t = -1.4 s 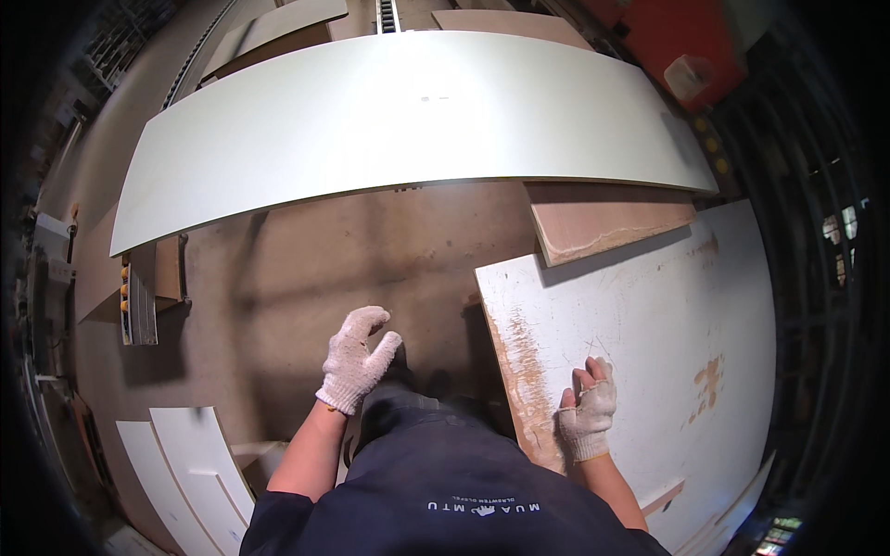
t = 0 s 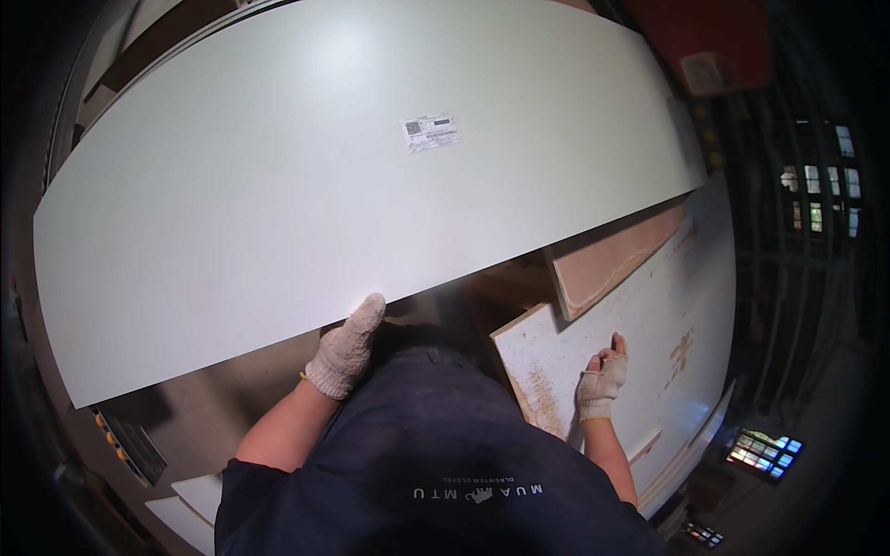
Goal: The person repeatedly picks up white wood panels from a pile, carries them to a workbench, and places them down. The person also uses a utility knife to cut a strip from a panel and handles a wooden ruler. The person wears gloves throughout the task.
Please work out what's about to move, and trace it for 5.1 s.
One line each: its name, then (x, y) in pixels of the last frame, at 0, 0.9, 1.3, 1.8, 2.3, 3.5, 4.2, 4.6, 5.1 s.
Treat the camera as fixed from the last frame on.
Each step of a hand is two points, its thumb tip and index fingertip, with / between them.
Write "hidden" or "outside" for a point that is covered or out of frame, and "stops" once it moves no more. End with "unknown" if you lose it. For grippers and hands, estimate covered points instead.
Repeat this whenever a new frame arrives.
long white wood panel with label: (389, 150) (391, 152) (374, 148) (351, 183) (319, 314) outside outside outside outside
left hand: (366, 296)/(402, 293) (367, 296)/(405, 298) (363, 312)/(362, 287) (395, 386)/(383, 362) (386, 478)/(380, 465) outside outside outside outside
right hand: (598, 360)/(597, 359) (597, 364)/(597, 362) (596, 330)/(599, 325) (534, 11)/outside (550, 107)/(566, 128) unknown

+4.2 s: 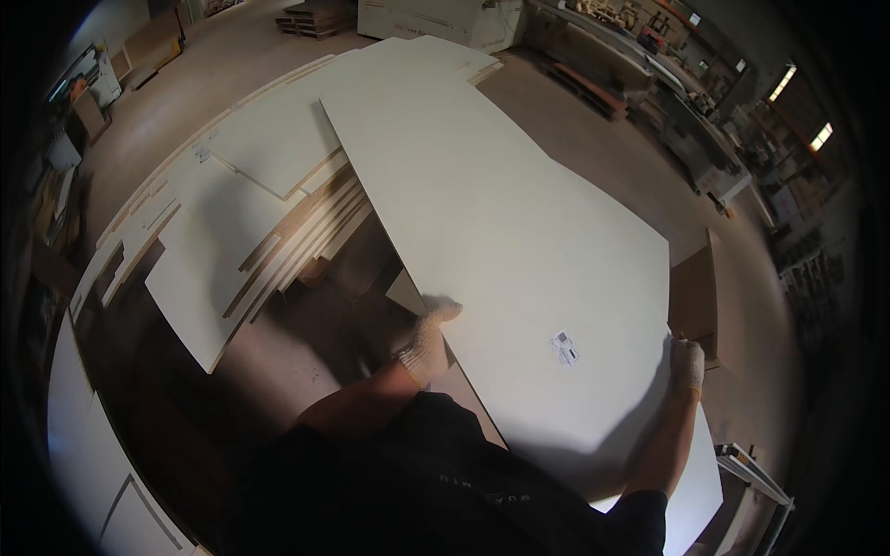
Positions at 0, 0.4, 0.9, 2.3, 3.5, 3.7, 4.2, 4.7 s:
long white wood panel with label: (535, 292) (445, 198) (400, 165) (334, 128) (301, 106) (305, 107) (240, 147) (240, 147)
left hand: (454, 314)/(469, 303) (362, 176)/(388, 176) (323, 204)/(335, 209) (200, 249)/(217, 250) (161, 181)/(167, 183) (158, 181)/(157, 186) (317, 176)/(317, 147) (580, 537)/(600, 532)
right hand: (673, 338)/(677, 350) (590, 248)/(601, 254) (514, 203)/(510, 223) (399, 259)/(396, 264) (232, 250)/(235, 259) (256, 286)/(268, 297) (355, 386)/(366, 381) (418, 551)/(418, 549)

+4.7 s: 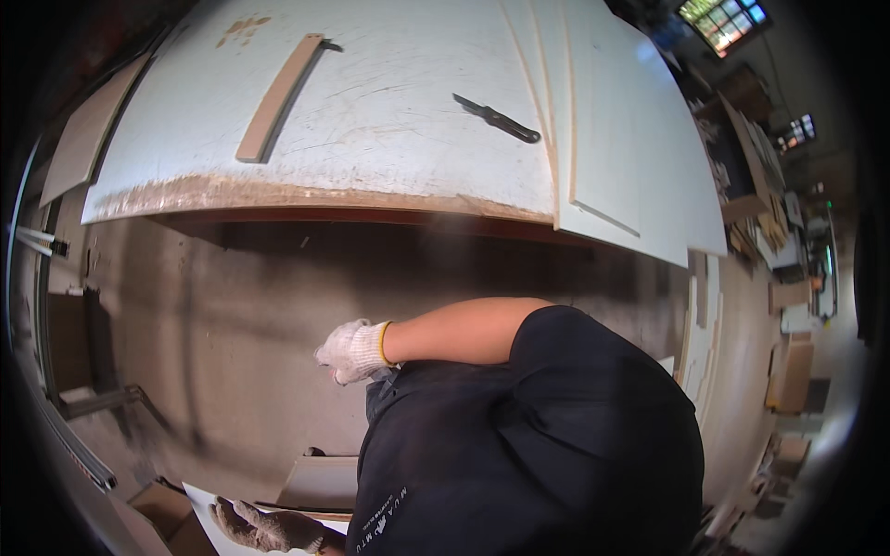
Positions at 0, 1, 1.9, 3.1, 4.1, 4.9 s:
left hand: (236, 507)/(217, 507) (313, 274)/(303, 247) (543, 99)/(534, 100) (708, 243)/(688, 245) (642, 208)/(623, 202) (250, 348)/(240, 333)
right hand: (344, 375)/(341, 365) (596, 219)/(578, 217) (582, 166)/(597, 170) (699, 215)/(699, 221) (725, 199)/(726, 196) (480, 67)/(474, 39)

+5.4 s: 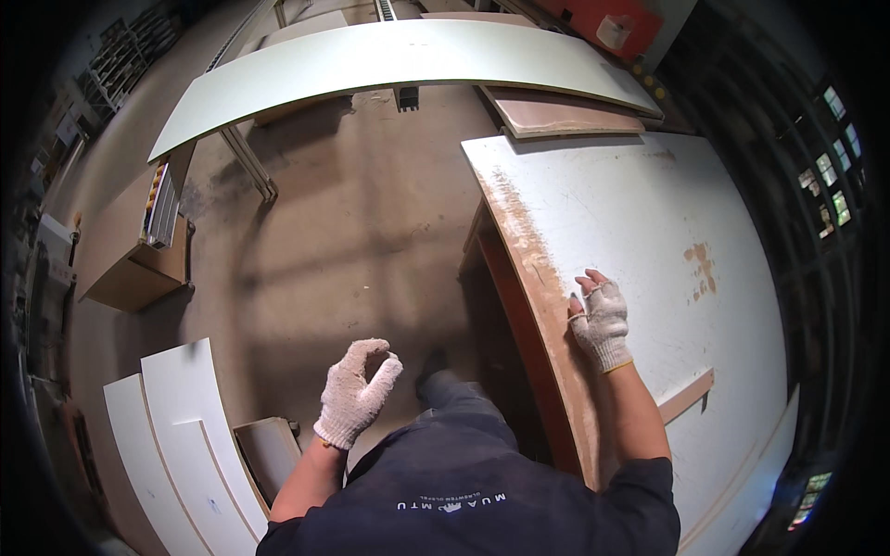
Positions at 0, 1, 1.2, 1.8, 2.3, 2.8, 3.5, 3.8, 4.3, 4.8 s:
long white wood panel with label: (410, 53) (410, 53) (397, 64) (407, 96) (404, 98) (363, 89) (386, 107) (370, 109) (317, 77) (261, 82)
left hand: (393, 368)/(386, 349) (346, 97)/(354, 107) (346, 92)/(359, 103) (347, 118)/(343, 111) (339, 118)/(341, 126) (337, 94)/(339, 100) (344, 122)/(345, 97) (302, 131)/(308, 127) (177, 163)/(196, 153) (113, 181)/(129, 168)
right hand: (577, 305)/(580, 283) (526, 128)/(529, 123) (522, 67)/(525, 59) (486, 17)/(490, 15) (485, 18)/(488, 13) outside (487, 14)/(498, 29) (481, 13)/(490, 32) outside outside

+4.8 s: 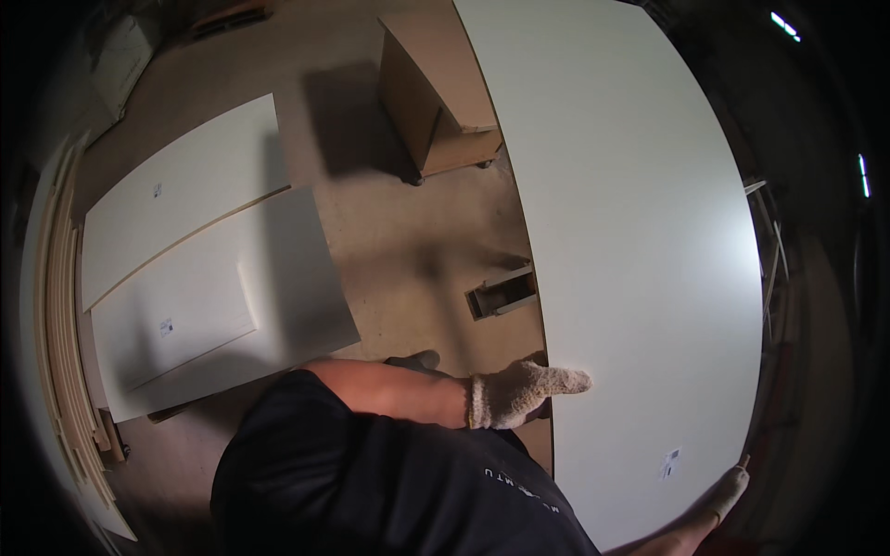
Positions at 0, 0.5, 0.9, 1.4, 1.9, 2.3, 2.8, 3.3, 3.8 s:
long white wood panel with label: (654, 347) (602, 253) (549, 155) (532, 171) (506, 146) (507, 139) (530, 97) (507, 84) (464, 43)
left hand: (588, 373)/(599, 372) (511, 206)/(529, 221) (444, 107)/(462, 121) (411, 98)/(423, 105) (423, 97)/(435, 106) (430, 82)/(443, 92) (446, 51)/(451, 58) (437, 40)/(446, 45) (414, 13)/(420, 18)
right hand: (742, 462)/(730, 461) (762, 337)/(749, 359) (727, 192)/(723, 224) (713, 184)/(711, 211) (680, 151)/(684, 182) (669, 152)/(670, 178) (672, 137)/(678, 137) (630, 81)/(635, 101) (558, 44)/(564, 57)

